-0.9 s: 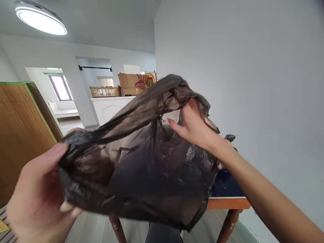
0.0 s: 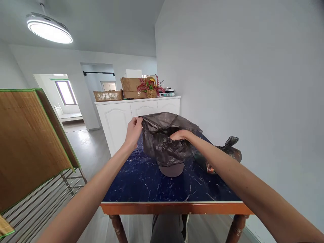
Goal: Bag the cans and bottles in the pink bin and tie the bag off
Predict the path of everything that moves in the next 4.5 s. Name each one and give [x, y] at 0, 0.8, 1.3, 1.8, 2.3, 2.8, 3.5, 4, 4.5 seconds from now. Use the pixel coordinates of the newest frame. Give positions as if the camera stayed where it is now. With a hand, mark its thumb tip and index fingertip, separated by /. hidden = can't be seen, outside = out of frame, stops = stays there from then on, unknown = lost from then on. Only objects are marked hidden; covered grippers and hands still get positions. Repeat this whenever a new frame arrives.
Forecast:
pink bin: [171, 164] [171, 164] [171, 164] [171, 158] [169, 158] [170, 158] [187, 143] [201, 140] [202, 140]
black bin liner: [167, 138] [169, 139] [170, 141] [170, 147] [169, 149] [169, 150] [187, 134] [202, 133] [204, 131]

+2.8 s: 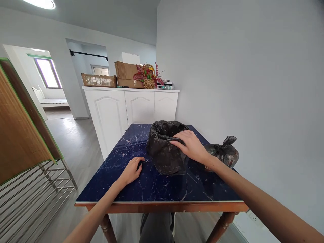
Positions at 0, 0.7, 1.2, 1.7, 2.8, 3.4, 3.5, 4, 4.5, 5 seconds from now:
pink bin: [169, 155] [185, 139] [199, 138] stops
black bin liner: [168, 146] [185, 130] [201, 130] stops
black plastic bag: [222, 155] [222, 155] [222, 155] [222, 155] [222, 155] [222, 155] [222, 155] [222, 155] [222, 155] [214, 157]
left hand: [143, 164]/[147, 161] [142, 166]/[144, 163] [143, 165]/[145, 163] [142, 169]/[143, 163] [140, 174]/[140, 165] stops
right hand: [172, 141]/[172, 141] [186, 123]/[188, 123] [198, 125]/[201, 121] [167, 177]/[165, 167] [171, 174]/[170, 165] [171, 175]/[170, 166] [171, 175]/[170, 166] [171, 175]/[170, 167] [172, 175]/[170, 168] [228, 153]/[231, 147]

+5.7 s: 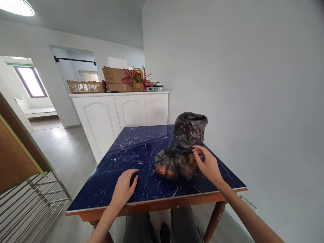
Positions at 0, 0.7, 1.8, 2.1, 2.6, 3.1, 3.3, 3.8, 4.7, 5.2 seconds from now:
black plastic bag: [176, 164] [177, 172] [156, 163] [151, 165] [147, 168] [149, 173] [148, 177] [146, 173] [147, 171] [153, 176]
orange soda can: hidden hidden [153, 169] [155, 171] [153, 181] [151, 181] [150, 181] [150, 181] [155, 171] [142, 158]
left hand: [139, 175]/[140, 171] [162, 169]/[160, 154] [135, 145]/[133, 146] [138, 143]/[140, 143] [117, 139]/[123, 137] [133, 169]/[138, 153] [153, 212]/[156, 182] [142, 186]/[149, 179] [158, 177]/[157, 163] [138, 162]/[132, 153]
right hand: [194, 152]/[192, 148] [180, 157]/[177, 156] [182, 153]/[183, 156] [162, 160]/[157, 149] [156, 165]/[152, 158] [166, 183]/[163, 186] [168, 197]/[164, 201] [171, 189]/[165, 188] [167, 183]/[165, 171] [171, 173]/[169, 163]

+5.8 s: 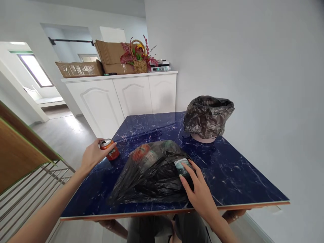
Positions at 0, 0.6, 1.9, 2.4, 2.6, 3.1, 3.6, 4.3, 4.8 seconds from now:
clear bottle with teal cap: [183, 167] [183, 167] [89, 160] [86, 160] [93, 155] stops
clear bottle with teal cap: [151, 158] [151, 158] [151, 158] [151, 158] [151, 158] [151, 158] [151, 156] [132, 161] [72, 173]
left hand: [115, 144]/[105, 142] [139, 159]/[141, 154] [88, 177]/[100, 162] [102, 168]/[93, 161] [107, 164]/[98, 159] [118, 180]/[123, 174] [144, 162]/[144, 155] [123, 164]/[132, 161] [89, 176]/[81, 170]
right hand: [182, 177]/[181, 163] [179, 181]/[184, 160] [177, 182]/[182, 163] [177, 183]/[181, 165] [181, 181]/[181, 168] [177, 176]/[169, 168] [168, 152]/[165, 145] [176, 157]/[177, 152] [177, 160]/[178, 156]

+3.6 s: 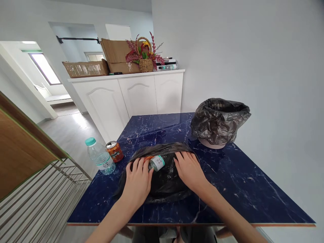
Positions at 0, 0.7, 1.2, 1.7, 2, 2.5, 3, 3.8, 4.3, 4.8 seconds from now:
black plastic bag: [162, 175] [163, 179] [158, 181] [154, 182] [155, 178] [159, 176] [160, 176] [168, 172] stops
clear bottle with teal cap: [157, 163] [139, 170] [78, 180] [86, 173] stops
orange soda can: [148, 160] [148, 160] [148, 160] [148, 160] [148, 160] [150, 159] [156, 158] [133, 144] [135, 147] [123, 142]
left hand: [151, 169]/[151, 161] [131, 176]/[139, 170] [95, 183]/[87, 175] unknown
right hand: [176, 159]/[173, 151] [183, 164]/[185, 158] [184, 167]/[186, 162] [185, 177]/[181, 168] [183, 180]/[179, 167] [177, 167]/[175, 150] [173, 154]/[173, 147] [184, 154]/[184, 148] stops

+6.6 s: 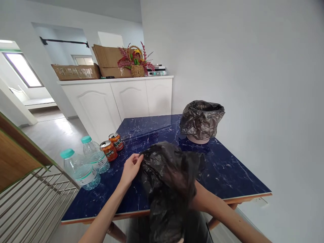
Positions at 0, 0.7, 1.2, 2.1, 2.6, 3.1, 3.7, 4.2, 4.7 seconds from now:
black plastic bag: [168, 186] [168, 176] [177, 181] [172, 174] [167, 177] [169, 172] [170, 172] [169, 174] [164, 179]
left hand: [145, 155]/[142, 159] [148, 173]/[149, 160] [149, 175]/[148, 167] [151, 174]/[153, 159] [142, 175]/[147, 161] [136, 183]/[142, 176] [144, 187]/[152, 170] [137, 191]/[145, 175] [126, 217]/[135, 192]
right hand: [179, 194]/[171, 183] [168, 167]/[174, 150] [206, 172]/[207, 159] [158, 227]/[151, 183] [208, 208]/[178, 193] [193, 153]/[191, 143] [155, 173]/[156, 157] [178, 162]/[177, 152] [165, 166]/[156, 159]

